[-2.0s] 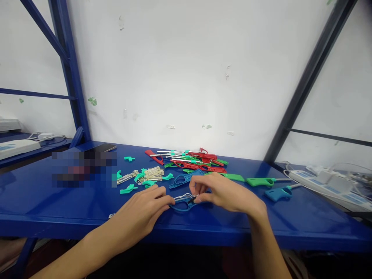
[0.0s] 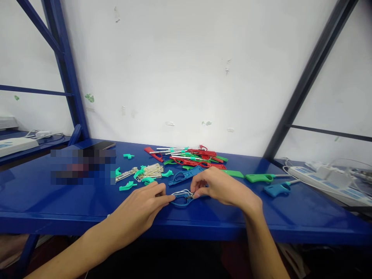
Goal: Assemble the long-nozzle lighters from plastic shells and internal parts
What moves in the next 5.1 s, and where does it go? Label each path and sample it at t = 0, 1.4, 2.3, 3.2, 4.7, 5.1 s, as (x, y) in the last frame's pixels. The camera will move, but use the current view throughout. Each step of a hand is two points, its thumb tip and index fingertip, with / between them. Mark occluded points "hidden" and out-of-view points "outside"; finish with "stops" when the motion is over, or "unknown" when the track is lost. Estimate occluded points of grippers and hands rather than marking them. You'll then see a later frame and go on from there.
blue lighter shell half: (186, 201) (191, 203) (190, 202) (197, 202) stops
metal nozzle with wired igniter: (174, 195) (174, 196) (174, 196) (167, 199) stops
left hand: (164, 199)/(176, 201) (161, 197)/(177, 200) (162, 198)/(177, 200) (166, 200)/(177, 191) (168, 199)/(173, 203) (168, 198)/(173, 203)
right hand: (196, 195)/(193, 198) (197, 193)/(198, 198) (191, 195)/(200, 199) (187, 190)/(203, 191) (191, 181)/(196, 187) (201, 169)/(203, 173)

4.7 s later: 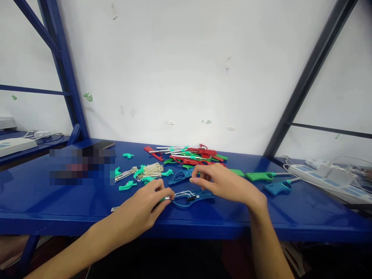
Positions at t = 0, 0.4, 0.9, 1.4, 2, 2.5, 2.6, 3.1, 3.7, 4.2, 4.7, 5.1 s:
blue lighter shell half: (192, 199) (192, 199) (192, 199) (192, 199) (192, 199) (192, 199) (192, 199) (192, 199) (192, 199) (187, 207) stops
metal nozzle with wired igniter: (167, 198) (167, 197) (171, 199) (170, 199) (161, 202) (161, 202) (161, 202) (161, 202) (161, 202) (159, 204) (166, 202) (157, 204)
mint green plastic trigger: hidden hidden hidden hidden (152, 182) (152, 182) (152, 182) (149, 180) (150, 179) (157, 174) (178, 192) (179, 201)
left hand: (168, 198)/(173, 203) (168, 197)/(174, 203) (169, 200)/(179, 198) (173, 203)/(180, 191) (145, 170)/(147, 171) (149, 181)/(149, 182) (149, 183)/(148, 185) (148, 174)/(149, 177) (150, 177)/(154, 167) (153, 179)/(161, 170) (165, 192)/(181, 195) (171, 197)/(184, 198)
right hand: (191, 180)/(196, 186) (202, 168)/(203, 172) (221, 162)/(220, 165) (237, 153)/(237, 157) (236, 152)/(236, 157) (233, 152)/(233, 158) (233, 152)/(232, 157) (228, 155)/(228, 160) (216, 167)/(214, 167) (199, 211)/(197, 204) (195, 209)/(197, 204) (195, 203)/(197, 204)

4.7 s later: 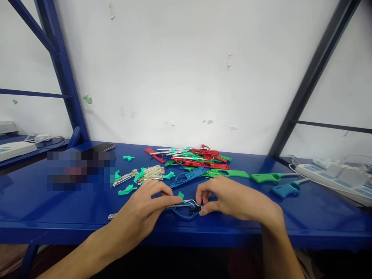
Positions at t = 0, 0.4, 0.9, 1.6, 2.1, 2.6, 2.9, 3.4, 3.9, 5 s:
metal nozzle with wired igniter: (167, 207) (159, 210) (158, 213) (159, 212) (159, 211) (160, 210) (160, 210) (158, 210) stops
mint green plastic trigger: (180, 197) (182, 207) (183, 210) (184, 211) (183, 208) (182, 211) (182, 210) (184, 212) (182, 208) (181, 204)
left hand: (166, 197)/(183, 200) (173, 203)/(187, 204) (177, 207)/(190, 211) (176, 209)/(187, 213) (174, 207)/(186, 208) (175, 210)/(185, 209) (177, 211)/(183, 208) (176, 207)/(181, 211) (176, 205)/(177, 210) (173, 199)/(171, 207)
right hand: (199, 214)/(200, 209) (199, 208)/(200, 209) (199, 209)/(199, 207) (198, 201)/(201, 206) (195, 196)/(193, 198) (193, 192)/(193, 197) (191, 193)/(193, 195) (196, 203)/(194, 199) (194, 203)/(193, 202) (192, 206)/(189, 204)

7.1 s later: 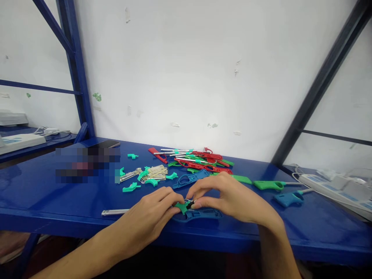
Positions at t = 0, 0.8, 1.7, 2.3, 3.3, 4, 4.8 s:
metal nozzle with wired igniter: (115, 212) (114, 212) (111, 215) (110, 214) (107, 213) (113, 205) (115, 204)
left hand: (176, 207)/(185, 209) (174, 205)/(186, 207) (168, 206)/(183, 207) (163, 206)/(185, 209) (172, 210)/(184, 209) (172, 206)/(180, 214) (171, 207)/(180, 211)
right hand: (190, 207)/(185, 205) (189, 202)/(193, 207) (192, 213)/(192, 217) (191, 216)/(191, 216) (192, 217)/(193, 215) (190, 219)/(194, 218) (189, 222)/(198, 219)

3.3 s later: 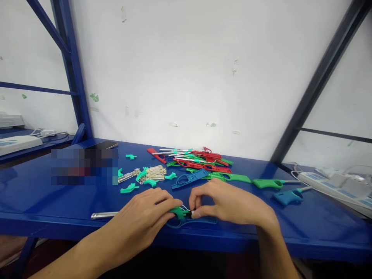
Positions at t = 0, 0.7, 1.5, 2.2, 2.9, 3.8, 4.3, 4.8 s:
blue lighter shell half: (192, 220) (191, 221) (191, 221) (192, 221) (191, 219) (179, 219) (180, 222) (180, 219)
metal nozzle with wired igniter: (105, 215) (110, 207) (113, 205) (111, 207) (111, 206) (107, 211) (103, 216) (167, 211)
left hand: (170, 211)/(183, 209) (171, 206)/(178, 214) (169, 207)/(179, 212) (168, 210)/(175, 216) (159, 204)/(178, 208) (166, 200)/(169, 208) (167, 202)/(171, 207) (159, 210)/(167, 216)
right hand: (191, 218)/(191, 216) (189, 219)/(193, 219) (188, 222)/(197, 219) (187, 225)/(198, 218) (186, 219)/(195, 218) (174, 222)/(180, 211) (177, 222)/(176, 208) (177, 219)/(172, 209)

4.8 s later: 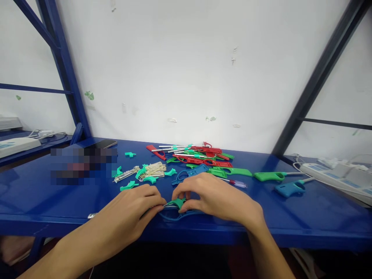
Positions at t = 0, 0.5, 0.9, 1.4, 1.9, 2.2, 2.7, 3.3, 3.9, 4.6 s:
blue lighter shell half: (180, 215) (179, 215) (179, 216) (179, 213) (182, 214) (182, 214) (184, 212) (183, 213) (187, 210) (187, 210)
metal nozzle with wired igniter: (167, 207) (167, 206) (168, 205) (168, 203) (169, 204) (169, 203) (170, 202) (171, 202) stops
right hand: (177, 215)/(172, 205) (176, 216)/(171, 209) (176, 215)/(171, 209) (177, 208)/(172, 203) (178, 207)/(173, 201) (179, 212)/(175, 204) (188, 213)/(185, 198) (186, 212)/(189, 213) (188, 205)/(187, 208) (186, 202)/(176, 196)

